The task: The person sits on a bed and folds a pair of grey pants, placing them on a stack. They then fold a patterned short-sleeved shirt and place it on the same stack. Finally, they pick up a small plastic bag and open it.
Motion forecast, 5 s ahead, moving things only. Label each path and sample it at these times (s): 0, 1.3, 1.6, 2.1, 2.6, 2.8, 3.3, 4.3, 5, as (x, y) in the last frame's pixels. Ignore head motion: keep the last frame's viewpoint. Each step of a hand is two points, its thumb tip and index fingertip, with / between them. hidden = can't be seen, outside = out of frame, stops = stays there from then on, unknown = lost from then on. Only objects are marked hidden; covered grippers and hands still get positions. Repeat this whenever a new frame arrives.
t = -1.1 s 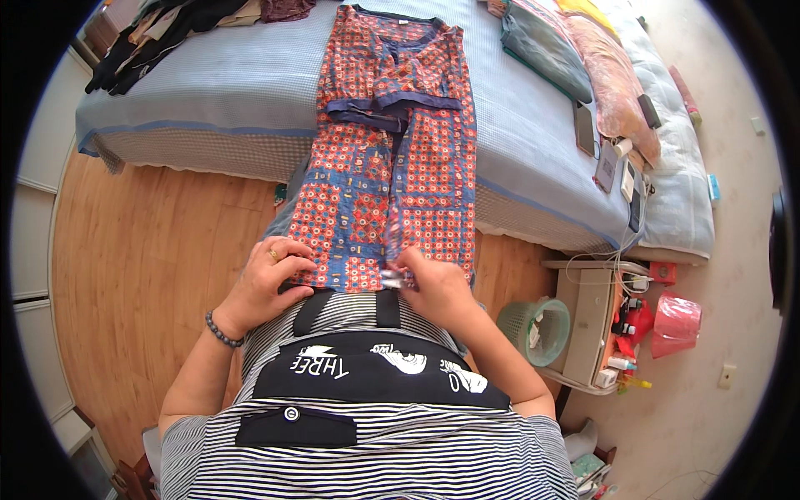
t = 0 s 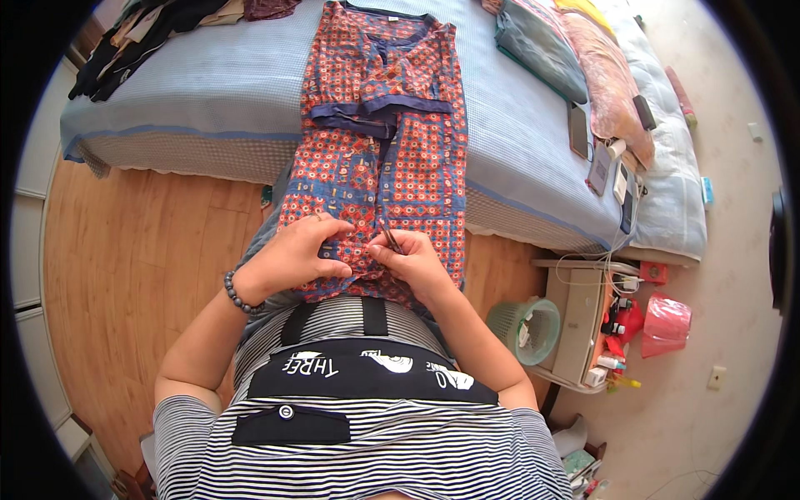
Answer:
small purple thread snips: (391, 240) (379, 261) (378, 262) (374, 260) (370, 259) (373, 257) (366, 262) (376, 250) (392, 258)
left hand: (347, 270)/(349, 231) (354, 257)/(357, 253) (355, 258)/(357, 254) (351, 259)/(356, 254) (350, 260)/(354, 256) (352, 260)/(355, 254) (342, 263)/(347, 256) (346, 266)/(350, 258) (325, 270)/(326, 276)
right hand: (371, 248)/(370, 253) (365, 263)/(381, 261) (363, 262)/(379, 260) (359, 261)/(376, 257) (356, 259)/(372, 256) (360, 256)/(372, 254) (355, 269)/(370, 257) (365, 252)/(375, 246) (378, 265)/(383, 251)

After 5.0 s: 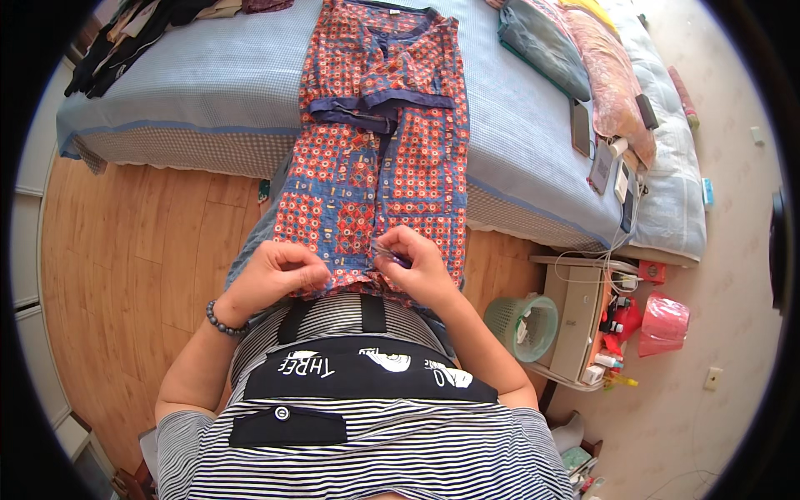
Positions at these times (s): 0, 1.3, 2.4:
small purple thread snips: (391, 256) (411, 251) hidden
left hand: (323, 269)/(324, 275) (339, 219)/(337, 221) (405, 220)/(405, 224)
right hand: (377, 264)/(382, 249) (394, 250)/(401, 240) (550, 321)/(552, 320)

